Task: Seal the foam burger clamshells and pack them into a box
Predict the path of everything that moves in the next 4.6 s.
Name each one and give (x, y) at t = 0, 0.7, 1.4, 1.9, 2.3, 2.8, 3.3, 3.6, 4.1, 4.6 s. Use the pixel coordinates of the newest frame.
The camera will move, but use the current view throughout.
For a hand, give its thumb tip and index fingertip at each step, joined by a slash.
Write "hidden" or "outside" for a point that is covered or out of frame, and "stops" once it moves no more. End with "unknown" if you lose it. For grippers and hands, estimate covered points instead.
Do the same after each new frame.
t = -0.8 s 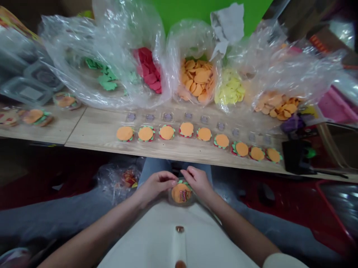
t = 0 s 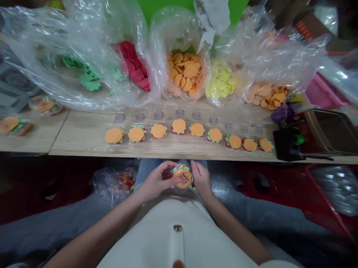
foam burger in clear clamshell: (182, 177) (187, 159) (184, 168) (191, 154) (189, 161) (182, 202) (193, 173) (221, 159) (256, 156) (271, 154)
left hand: (181, 180)/(179, 169) (190, 163)/(183, 150) (184, 169)/(183, 155) (186, 154)/(181, 144) (181, 165)/(181, 153) (185, 190)/(187, 192) (190, 168)/(191, 160) (210, 150)/(210, 147) (243, 154)/(242, 149) (248, 152)/(241, 142)
right hand: (193, 164)/(192, 175) (198, 153)/(194, 161) (193, 153)/(189, 161) (203, 153)/(197, 162) (196, 165)/(193, 168) (187, 196)/(189, 199) (201, 168)/(198, 175) (223, 163)/(218, 170) (251, 158)/(245, 165) (311, 148)/(310, 150)

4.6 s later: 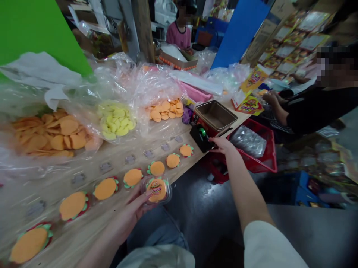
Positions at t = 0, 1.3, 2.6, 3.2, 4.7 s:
foam burger in clear clamshell: (157, 191) (111, 194) hidden hidden hidden
left hand: (151, 191)/(151, 177) (61, 229)/(72, 209) unknown
right hand: (209, 137)/(210, 139) (103, 224)/(121, 191) outside outside outside

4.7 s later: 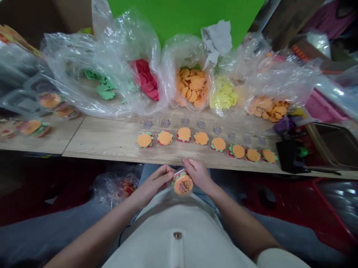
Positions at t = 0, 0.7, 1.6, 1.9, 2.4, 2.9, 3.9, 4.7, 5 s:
foam burger in clear clamshell: (183, 184) (191, 153) (197, 168) (188, 184) (184, 208) (188, 176) (222, 142) (230, 147) (222, 141)
left hand: (176, 175)/(173, 178) (193, 154)/(186, 143) (195, 163)/(196, 158) (186, 181)/(189, 174) (185, 198)/(190, 200) (186, 175)/(187, 164) (228, 143)/(224, 137) (237, 147)/(233, 140) (226, 138)/(225, 134)
right hand: (184, 160)/(188, 172) (206, 143)/(201, 151) (205, 152)/(205, 162) (196, 173)/(197, 181) (193, 204)/(194, 208) (202, 172)/(201, 180) unknown

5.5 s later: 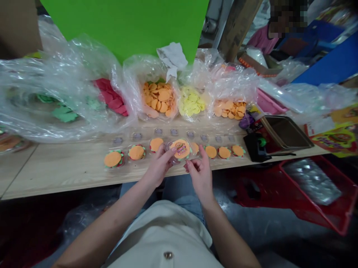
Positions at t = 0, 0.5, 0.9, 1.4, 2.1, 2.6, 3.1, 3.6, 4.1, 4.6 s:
foam burger in clear clamshell: (181, 149) (173, 144) (172, 147) outside outside outside outside hidden hidden hidden
foam burger in clear clamshell: (113, 159) (113, 159) (113, 159) (113, 159) (113, 159) (96, 182) (136, 188) (160, 220) (164, 201) (163, 188)
left hand: (175, 149)/(176, 145) (168, 142)/(170, 140) (169, 147)/(168, 141) outside (97, 165)/(98, 170) (70, 182)/(71, 188) (118, 187)/(119, 191) (151, 206)/(149, 213) (164, 205)/(163, 189) (165, 186)/(167, 174)
right hand: (188, 162)/(200, 147) (193, 168)/(192, 168) (176, 161)/(173, 162) unknown

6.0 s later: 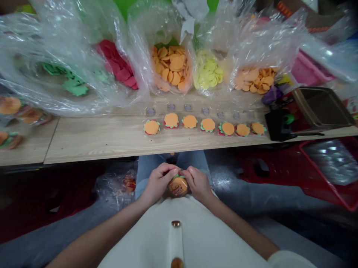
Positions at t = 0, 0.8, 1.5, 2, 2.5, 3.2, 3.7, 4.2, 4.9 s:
foam burger in clear clamshell: (178, 185) (183, 163) (180, 181) (183, 187) (187, 191) (203, 139) (210, 129) (214, 129) (186, 121)
left hand: (177, 170)/(180, 172) (184, 159)/(180, 152) (177, 168)/(179, 169) (183, 175)/(182, 173) (188, 176)/(188, 178) (202, 132)/(204, 131) (217, 124)/(216, 119) (226, 126)/(224, 120) (184, 115)/(185, 112)
right hand: (184, 171)/(185, 179) (196, 152)/(194, 161) (187, 177)/(192, 180) (185, 178)/(190, 181) (190, 181)/(194, 186) (197, 150)/(190, 155) (310, 126)/(305, 130) (300, 134)/(297, 138) (197, 133)/(207, 117)

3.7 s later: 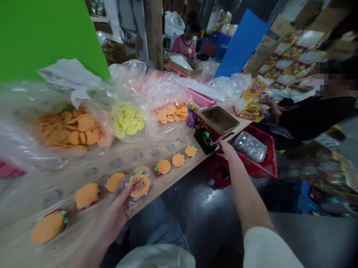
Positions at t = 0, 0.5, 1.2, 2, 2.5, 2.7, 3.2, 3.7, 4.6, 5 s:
foam burger in clear clamshell: (139, 186) (144, 183) (94, 204) (37, 235) outside hidden hidden hidden hidden hidden
foam burger in clear clamshell: (49, 227) (49, 227) (49, 227) (49, 227) (49, 227) (49, 227) (46, 233) (25, 247) outside (67, 256)
left hand: (133, 188)/(134, 178) (144, 184)/(144, 175) (57, 221)/(73, 204) outside unknown
right hand: (217, 140)/(217, 144) (217, 148)/(217, 150) (98, 225)/(113, 190) outside unknown

